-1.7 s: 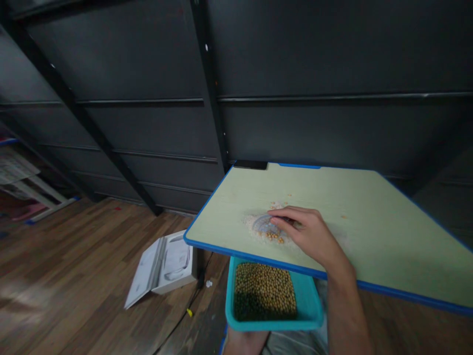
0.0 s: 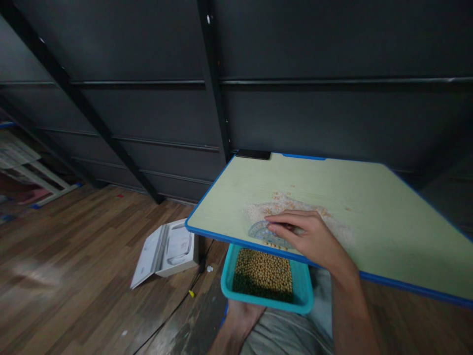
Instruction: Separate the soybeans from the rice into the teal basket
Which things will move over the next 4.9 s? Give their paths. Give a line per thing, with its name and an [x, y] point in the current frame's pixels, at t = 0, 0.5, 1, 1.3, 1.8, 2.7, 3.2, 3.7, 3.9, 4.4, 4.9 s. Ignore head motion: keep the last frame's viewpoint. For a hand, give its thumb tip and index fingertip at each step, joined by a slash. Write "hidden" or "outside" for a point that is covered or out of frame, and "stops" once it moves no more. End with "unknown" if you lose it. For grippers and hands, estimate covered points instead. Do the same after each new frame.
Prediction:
teal plastic basket: [267, 277] [266, 277] [266, 276] [266, 276] [266, 276] [266, 277] [266, 276] [265, 276] [265, 275] [247, 274] [245, 279]
clear plastic protractor: [265, 232] [264, 233] [266, 231] [271, 216] [271, 214] [265, 226] [262, 231] [260, 233] [262, 225] [258, 222] [242, 226]
left hand: [245, 269]/[251, 255] [246, 268]/[253, 254] [245, 268]/[253, 252] [244, 269]/[254, 255] [245, 268]/[253, 252] [244, 268]/[252, 254] [246, 267]/[252, 251] [243, 263]/[251, 248] [244, 267]/[252, 252] [228, 269]/[238, 254] [225, 274]/[233, 259]
right hand: [273, 229]/[265, 223] [273, 230]/[264, 225] [274, 226]/[264, 221] [280, 216]/[270, 211] [282, 213]/[272, 209] [273, 224]/[263, 219] [269, 227]/[261, 221] [268, 230]/[260, 224] [270, 224]/[261, 218] [265, 222]/[255, 215] [254, 225]/[242, 220]

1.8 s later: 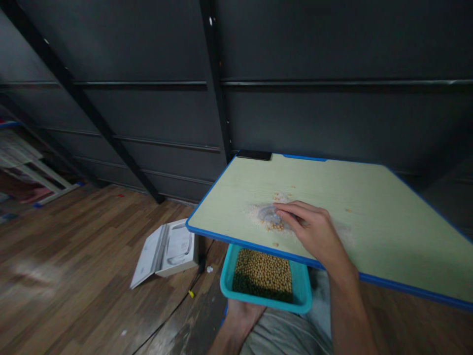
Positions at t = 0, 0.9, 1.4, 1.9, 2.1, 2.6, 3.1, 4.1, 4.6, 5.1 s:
teal plastic basket: [266, 277] [266, 277] [266, 277] [265, 276] [265, 276] [247, 275] [245, 279] [267, 284] stops
clear plastic protractor: [272, 215] [265, 227] [262, 231] [261, 234] [263, 226] [258, 223] [243, 227] [271, 212] [266, 219] [264, 224]
left hand: [245, 269]/[253, 253] [244, 268]/[252, 255] [246, 267]/[252, 252] [243, 263]/[252, 249] [244, 267]/[252, 253] [228, 270]/[238, 254] [225, 275]/[233, 259] [248, 272]/[255, 257] [246, 271]/[256, 257] [249, 266]/[256, 254]
right hand: [283, 214]/[272, 209] [274, 225]/[263, 219] [270, 228]/[261, 222] [268, 231]/[260, 224] [270, 224]/[261, 218] [266, 222]/[256, 215] [254, 225]/[243, 220] [281, 213]/[271, 206] [276, 218]/[264, 212] [272, 221]/[262, 215]

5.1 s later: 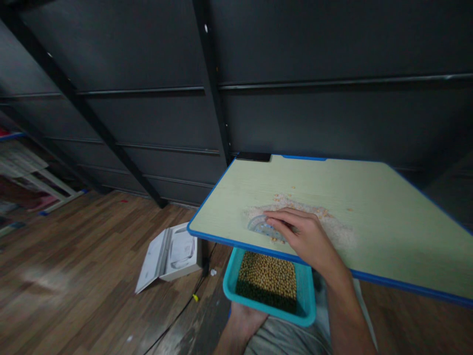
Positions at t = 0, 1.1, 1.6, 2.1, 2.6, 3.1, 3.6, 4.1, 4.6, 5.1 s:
clear plastic protractor: [265, 226] [268, 220] [264, 227] [262, 233] [262, 235] [260, 237] [262, 235] [262, 232] [264, 230] [279, 212]
right hand: [273, 223]/[263, 217] [277, 218]/[267, 214] [272, 224]/[262, 219] [270, 228]/[260, 224] [270, 229]/[260, 226] [269, 231]/[258, 226] [269, 230]/[259, 226] [269, 228]/[260, 224] [271, 225]/[262, 221] [291, 211]/[283, 206]

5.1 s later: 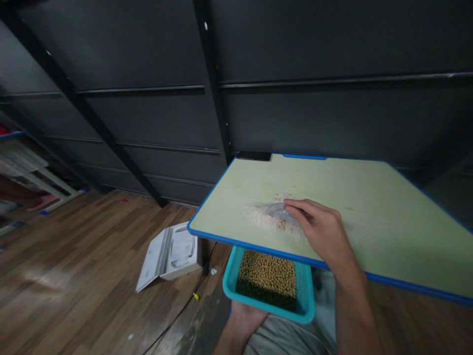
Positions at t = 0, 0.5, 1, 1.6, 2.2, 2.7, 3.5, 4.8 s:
clear plastic protractor: [279, 211] [274, 219] [270, 226] [276, 216] [271, 223] [266, 228] [272, 214] [263, 231]
right hand: [291, 210]/[283, 205] [283, 216]/[274, 212] [279, 223]/[269, 218] [286, 215]/[277, 210] [280, 220]/[270, 216] [275, 225]/[266, 219] [283, 214]/[274, 209] [272, 227]/[261, 223]

